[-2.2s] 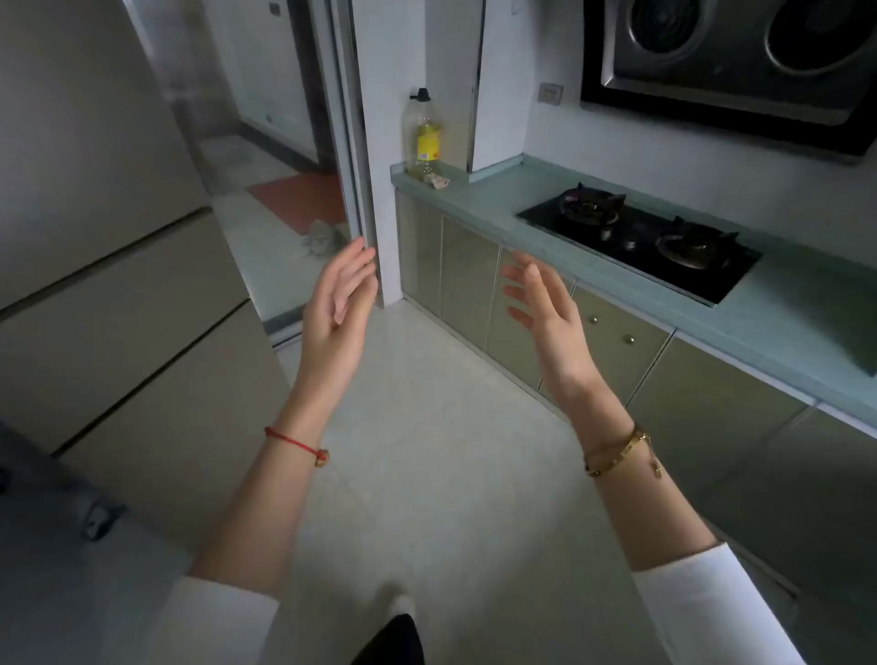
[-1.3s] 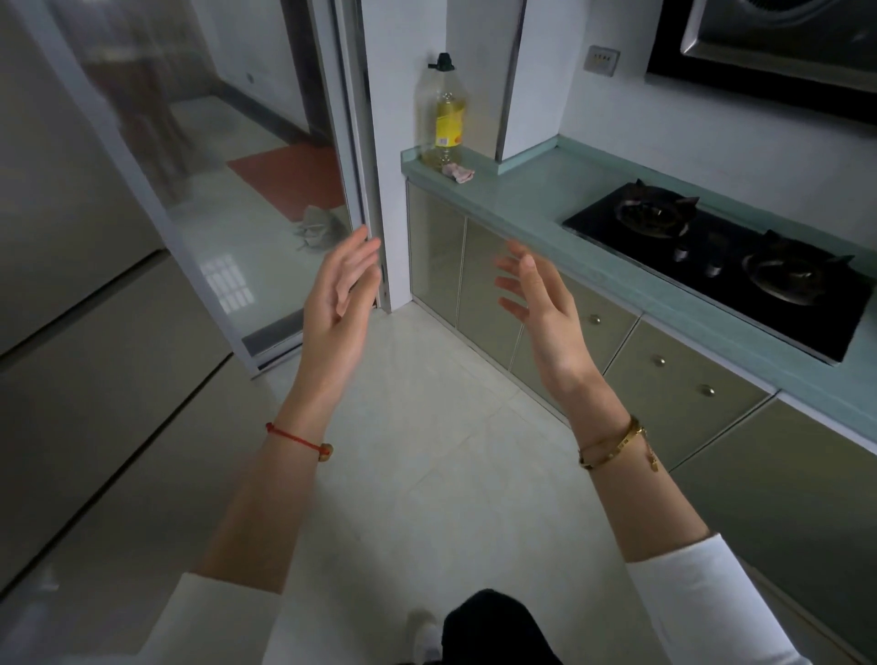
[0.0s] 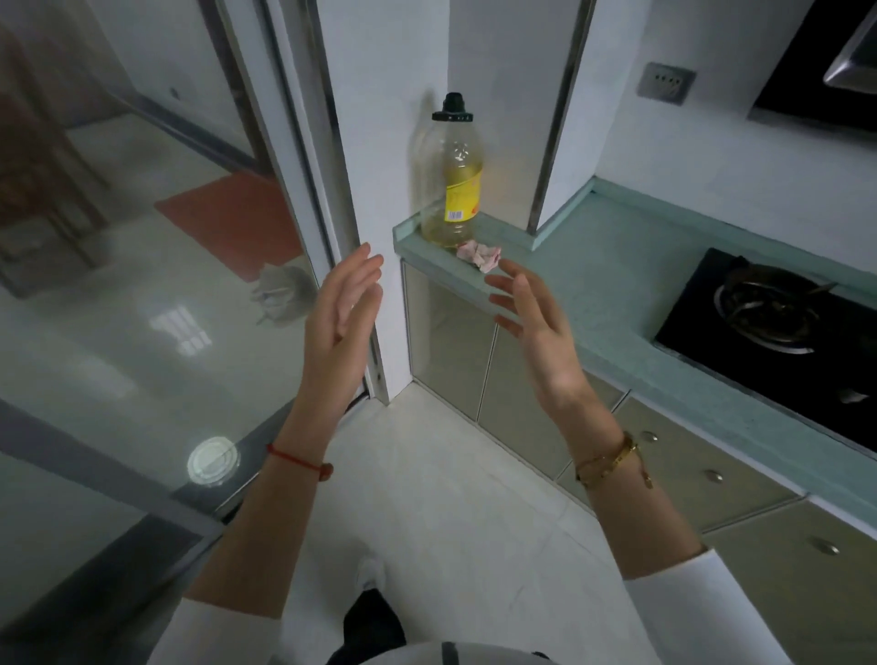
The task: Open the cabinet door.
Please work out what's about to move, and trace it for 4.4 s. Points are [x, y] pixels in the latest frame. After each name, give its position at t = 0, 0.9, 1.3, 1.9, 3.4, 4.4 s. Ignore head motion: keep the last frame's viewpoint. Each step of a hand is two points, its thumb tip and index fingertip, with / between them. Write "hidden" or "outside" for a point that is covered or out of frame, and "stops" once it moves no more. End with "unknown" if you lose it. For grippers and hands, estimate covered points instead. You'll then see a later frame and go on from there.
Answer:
left-hinged olive cabinet door: [447, 343] [447, 343] [447, 343] [445, 330] [388, 365] [365, 348]
left hand: [378, 287]/[371, 251] [428, 263]/[435, 253] [457, 288]/[461, 279] [480, 309]/[480, 301] [365, 359]/[361, 343] [323, 339]/[311, 324]
right hand: [518, 276]/[496, 262] [516, 273]/[516, 267] [506, 300]/[508, 294] [488, 329]/[492, 317] [361, 349]/[353, 334] [316, 323]/[311, 302]

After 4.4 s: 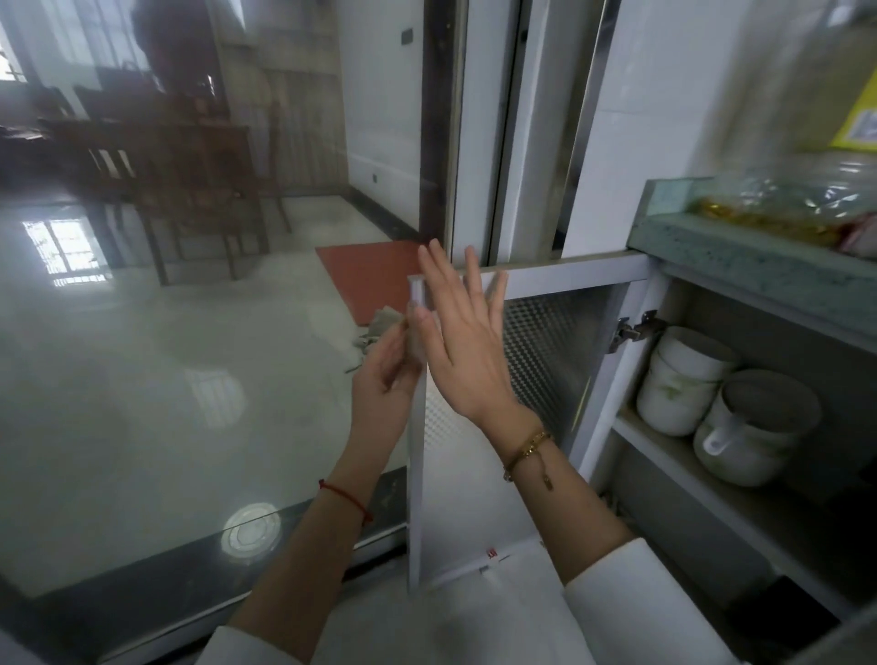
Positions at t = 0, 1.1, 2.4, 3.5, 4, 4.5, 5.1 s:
left-hinged olive cabinet door: [504, 425] [470, 473] stops
left hand: [422, 359]/[410, 319] outside unknown
right hand: [424, 300]/[430, 248] outside unknown

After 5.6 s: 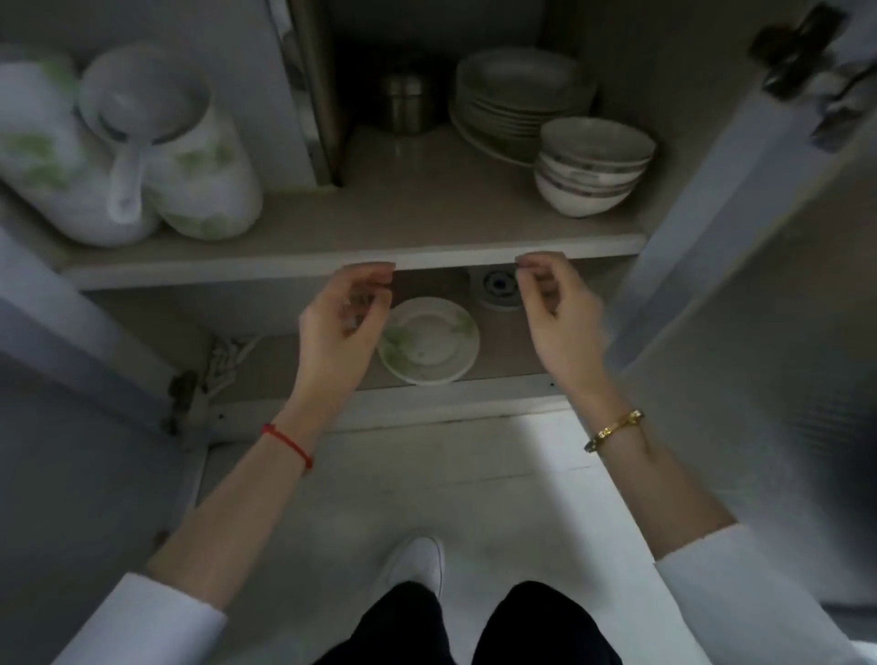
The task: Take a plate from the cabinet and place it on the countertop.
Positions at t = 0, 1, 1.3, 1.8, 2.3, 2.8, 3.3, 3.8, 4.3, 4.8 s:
white plate with green flowers: [429, 340] [430, 340] [430, 340] [432, 350] [442, 369] [512, 375] hidden hidden hidden hidden
left hand: [380, 294]/[386, 273] [394, 349]/[391, 339] [385, 352]/[389, 337] [378, 359]/[380, 348] [372, 377]/[379, 347] [330, 374]/[354, 272] unknown
right hand: [525, 273]/[523, 263] [473, 346]/[480, 335] [478, 349]/[482, 336] [480, 352]/[484, 345] [503, 372]/[506, 353] [715, 412]/[734, 335] unknown

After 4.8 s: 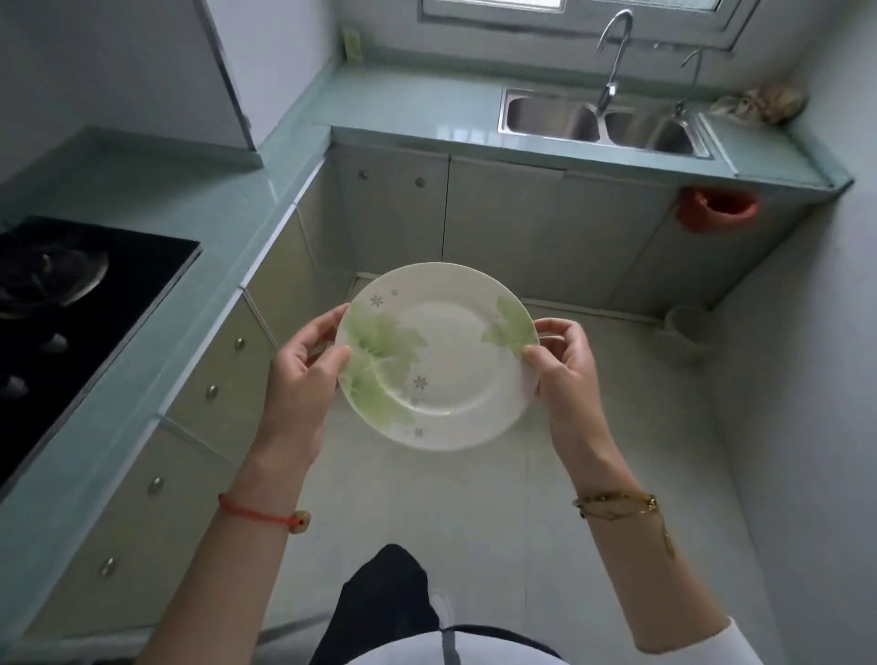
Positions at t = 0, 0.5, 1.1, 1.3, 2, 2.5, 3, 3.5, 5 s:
white plate with green flowers: [437, 357] [422, 190] [423, 100] [423, 74] [397, 42] [391, 48] [389, 71] [386, 77] outside
left hand: [344, 353]/[351, 309] [360, 181]/[365, 153] [378, 89]/[381, 73] [384, 62]/[384, 48] [369, 34]/[366, 26] [368, 40]/[365, 32] [368, 68]/[363, 60] [366, 73]/[363, 65] outside
right hand: [524, 347]/[525, 329] [478, 173]/[481, 169] [465, 86]/[467, 82] [461, 61]/[464, 57] [427, 34]/[428, 30] [415, 44]/[418, 45] [411, 67]/[414, 67] [411, 76]/[411, 74] outside

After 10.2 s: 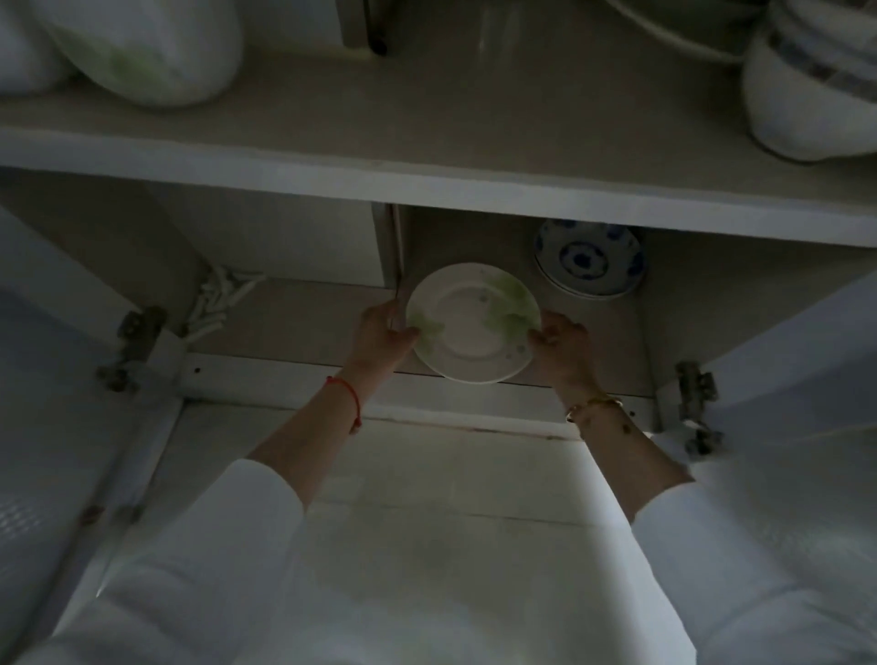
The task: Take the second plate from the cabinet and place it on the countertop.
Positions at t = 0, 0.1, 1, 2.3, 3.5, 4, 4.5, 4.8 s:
white plate with green flowers: [473, 322] [473, 324] [470, 343] hidden hidden hidden hidden hidden
left hand: [424, 333]/[418, 313] [426, 335]/[418, 321] [404, 359]/[394, 331] unknown
right hand: [534, 336]/[531, 323] [530, 329]/[529, 326] [530, 348]/[538, 343] unknown

